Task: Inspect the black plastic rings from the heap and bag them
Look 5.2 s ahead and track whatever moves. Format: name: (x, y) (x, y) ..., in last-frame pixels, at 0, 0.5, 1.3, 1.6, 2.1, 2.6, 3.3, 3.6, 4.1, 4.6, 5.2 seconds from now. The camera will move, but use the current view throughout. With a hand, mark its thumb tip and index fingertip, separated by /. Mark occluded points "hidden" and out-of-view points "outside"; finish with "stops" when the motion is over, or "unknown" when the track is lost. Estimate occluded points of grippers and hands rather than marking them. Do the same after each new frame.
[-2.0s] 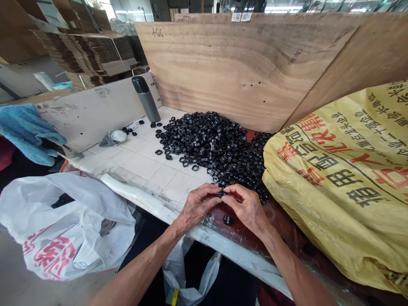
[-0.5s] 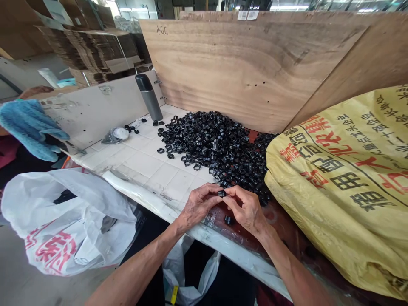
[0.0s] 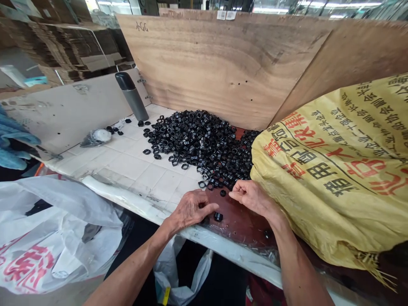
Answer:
black plastic ring: (222, 193) (222, 194) (210, 189) (209, 189) (206, 188) (206, 189) (204, 187) (205, 186) (206, 187) (203, 212) (203, 212)
left hand: (215, 204)/(211, 210) (210, 195)/(214, 196) (209, 193)/(207, 186) (210, 193)/(208, 187) (209, 194)/(209, 188) (209, 194)/(210, 188) (207, 192)/(208, 186) (208, 192)/(209, 187) (209, 194)/(211, 189) (207, 188)/(201, 187) (210, 194)/(215, 186)
right hand: (231, 194)/(236, 199) (223, 194)/(221, 194) (216, 192)/(212, 187) (215, 192)/(213, 186) (214, 190)/(212, 189) (214, 192)/(212, 193) (214, 189)/(215, 199) (211, 191)/(212, 192) (212, 191)/(212, 192) (236, 193)/(238, 195) (224, 193)/(222, 190)

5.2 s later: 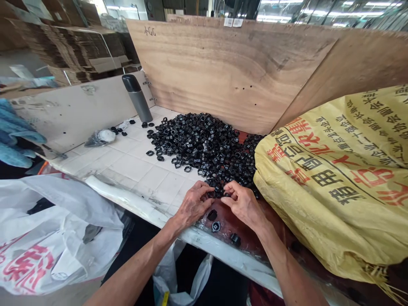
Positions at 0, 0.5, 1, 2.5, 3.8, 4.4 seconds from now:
black plastic ring: (224, 195) (213, 195) (214, 197) (213, 194) (201, 215) (201, 215)
black plastic ring: hidden hidden hidden hidden (220, 198) (213, 191)
left hand: (212, 199)/(217, 190) (214, 200)/(212, 192) (213, 201)/(215, 194) (212, 199)/(214, 194) (205, 191)/(209, 180) (213, 195)/(211, 188)
right hand: (227, 198)/(224, 194) (219, 196)/(214, 192) (216, 194)/(217, 193) (216, 194)/(217, 196) (217, 200)/(218, 200) (218, 193)/(217, 189)

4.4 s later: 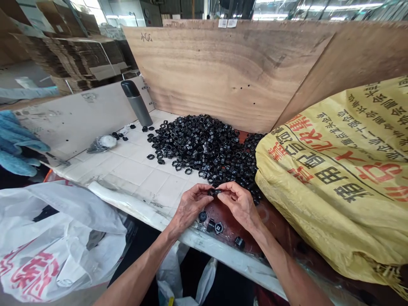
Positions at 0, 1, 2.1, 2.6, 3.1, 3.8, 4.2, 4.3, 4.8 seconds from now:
black plastic ring: (214, 192) (212, 194) (210, 193) (210, 194) (210, 196) (209, 194) (210, 194) (211, 195) (211, 219)
right hand: (219, 194)/(218, 190) (218, 197)/(216, 194) (218, 196)/(217, 191) (216, 194)/(218, 199) (218, 194)/(218, 203) (216, 198)/(219, 202) (215, 196)/(215, 195) (215, 195)/(216, 197) (244, 199)/(241, 197)

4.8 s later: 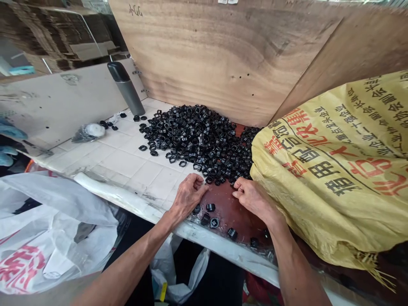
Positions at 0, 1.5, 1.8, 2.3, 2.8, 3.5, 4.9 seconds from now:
left hand: (209, 186)/(205, 182) (214, 184)/(210, 177) (210, 182)/(207, 175) (214, 186)/(214, 177) (214, 188)/(214, 180) stops
right hand: (239, 192)/(236, 190) (216, 188)/(215, 182) (218, 183)/(217, 177) (218, 184)/(217, 179) (217, 183)/(216, 176) (217, 184)/(217, 189) (215, 185)/(214, 185)

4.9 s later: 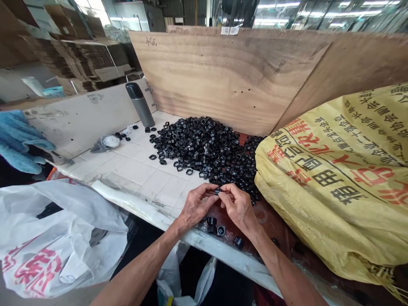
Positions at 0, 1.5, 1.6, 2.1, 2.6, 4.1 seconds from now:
black plastic ring: (217, 191) (197, 216) stops

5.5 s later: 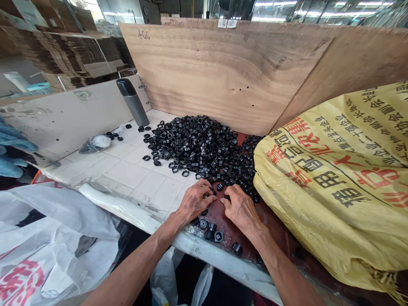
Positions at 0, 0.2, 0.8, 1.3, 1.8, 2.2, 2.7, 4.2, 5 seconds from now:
black plastic ring: (226, 196) (224, 192) (218, 190) (216, 191) (216, 193) (215, 194) (215, 191) (215, 195) hidden
left hand: (214, 196)/(213, 198) (212, 197)/(213, 192) (217, 196)/(213, 188) (216, 194)/(211, 193) (216, 198)/(219, 190) (217, 198)/(219, 192) (217, 195)/(218, 188) (215, 198)/(217, 192) (201, 210)/(212, 207)
right hand: (226, 198)/(224, 198) (225, 194)/(222, 190) (223, 190)/(223, 187) (220, 193)/(221, 189) (221, 193)/(218, 191) (221, 193)/(218, 201) (221, 193)/(220, 199) (218, 193)/(219, 195) (221, 238)/(231, 223)

